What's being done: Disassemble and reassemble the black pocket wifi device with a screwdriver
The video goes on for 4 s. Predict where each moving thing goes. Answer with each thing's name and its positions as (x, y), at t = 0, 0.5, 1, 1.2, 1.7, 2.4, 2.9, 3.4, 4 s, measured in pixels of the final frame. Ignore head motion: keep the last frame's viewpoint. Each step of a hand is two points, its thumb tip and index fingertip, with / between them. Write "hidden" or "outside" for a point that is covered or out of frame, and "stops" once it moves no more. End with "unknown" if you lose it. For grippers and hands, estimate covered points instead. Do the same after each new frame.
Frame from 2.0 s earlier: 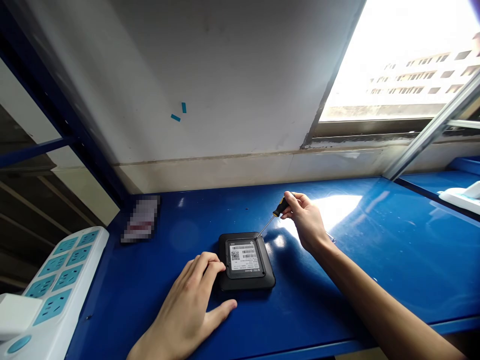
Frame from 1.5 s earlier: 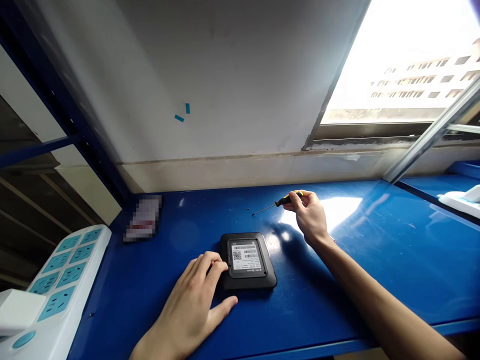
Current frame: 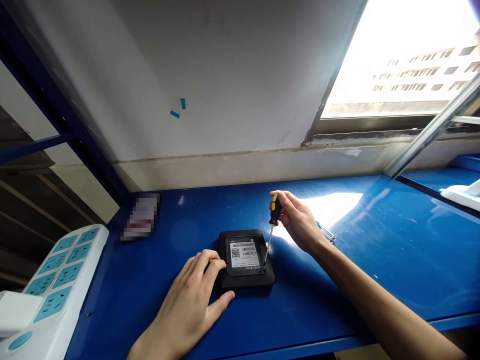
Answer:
black and yellow screwdriver: (272, 225) (272, 226) (271, 228) (276, 220) (288, 228) (284, 235) (284, 235) (281, 224) (278, 210)
left hand: (225, 288)/(228, 270) (226, 289)/(229, 270) (226, 289)/(229, 270) (225, 289)/(228, 270) (226, 287)/(227, 270) (232, 292)/(227, 265) (254, 299)/(250, 236) (253, 290)/(250, 232) (254, 290)/(254, 234)
right hand: (280, 191)/(269, 196) (278, 194)/(268, 198) (276, 196)/(267, 198) (284, 190)/(276, 190) (272, 203)/(276, 207) (318, 217)/(325, 221) (321, 228)/(327, 225) (270, 206)/(268, 195) (287, 193)/(290, 179)

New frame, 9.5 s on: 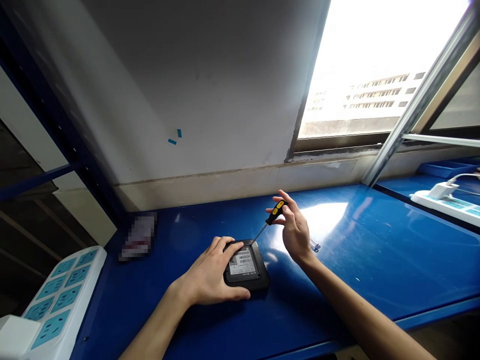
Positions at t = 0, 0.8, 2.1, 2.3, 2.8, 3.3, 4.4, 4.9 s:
black and yellow screwdriver: (268, 223) (267, 224) (268, 232) stops
black pocket wifi device: (244, 266) (243, 266) (241, 257) stops
left hand: (249, 302)/(244, 245) (249, 302)/(244, 245) (246, 284)/(235, 239) (247, 281)/(235, 238) stops
right hand: (285, 203)/(277, 191) (285, 204)/(278, 191) (271, 207)/(270, 199) (270, 208)/(270, 200) (272, 207)/(272, 200) (279, 205)/(271, 197) (268, 209)/(271, 201) (281, 206)/(272, 196)

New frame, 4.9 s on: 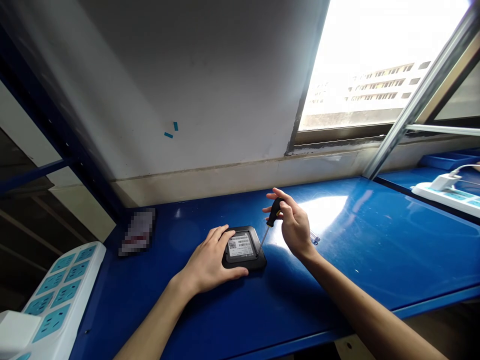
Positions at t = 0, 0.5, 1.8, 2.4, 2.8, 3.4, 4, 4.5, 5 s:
black and yellow screwdriver: (269, 225) (269, 225) (269, 225) (253, 227) stops
left hand: (246, 271)/(234, 233) (247, 273)/(235, 233) (241, 277)/(236, 232) (249, 281)/(240, 233) stops
right hand: (281, 199)/(272, 189) (283, 198)/(271, 189) (273, 197)/(272, 195) (261, 208)/(262, 200) (257, 212)/(260, 202) (264, 209)/(258, 199) (266, 208)/(258, 196) (258, 212)/(260, 198) (265, 210)/(260, 192)

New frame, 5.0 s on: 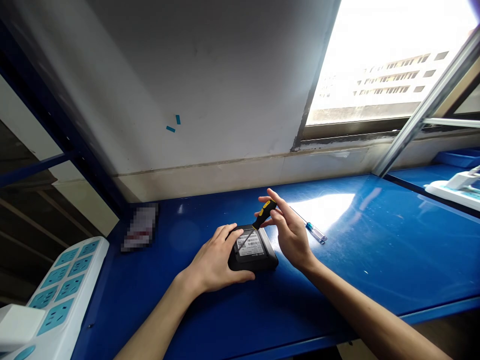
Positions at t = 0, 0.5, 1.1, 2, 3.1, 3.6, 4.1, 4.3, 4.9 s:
black and yellow screwdriver: (256, 226) (256, 226) (257, 227) (257, 226) (287, 220) (283, 215) (279, 208) stops
right hand: (272, 208)/(266, 189) (274, 206)/(265, 192) (271, 207)/(264, 196) (261, 211)/(266, 191) (278, 198)/(279, 193) (283, 192)/(284, 189) (290, 192)/(295, 185) (288, 192)/(295, 186) (294, 192)/(293, 185)

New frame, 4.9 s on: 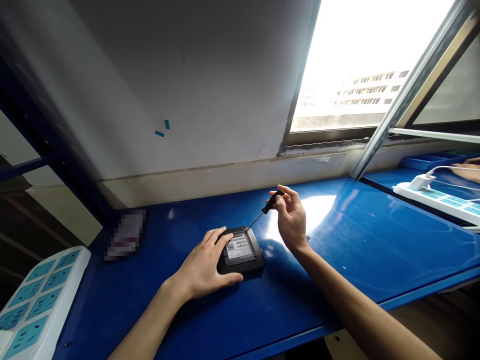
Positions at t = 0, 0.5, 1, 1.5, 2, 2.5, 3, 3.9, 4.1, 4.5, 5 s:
black and yellow screwdriver: (265, 210) (265, 209) (266, 210) (265, 209) (265, 210) (266, 210) (265, 211) (264, 220) stops
right hand: (278, 194)/(278, 187) (273, 195)/(276, 186) (274, 194)/(276, 187) (279, 193)/(275, 185) (278, 193)/(277, 185) (274, 194)/(275, 186) (274, 194)/(276, 187) (265, 198)/(265, 190) (263, 199)/(264, 191) (271, 196)/(266, 191) (267, 198)/(267, 194)

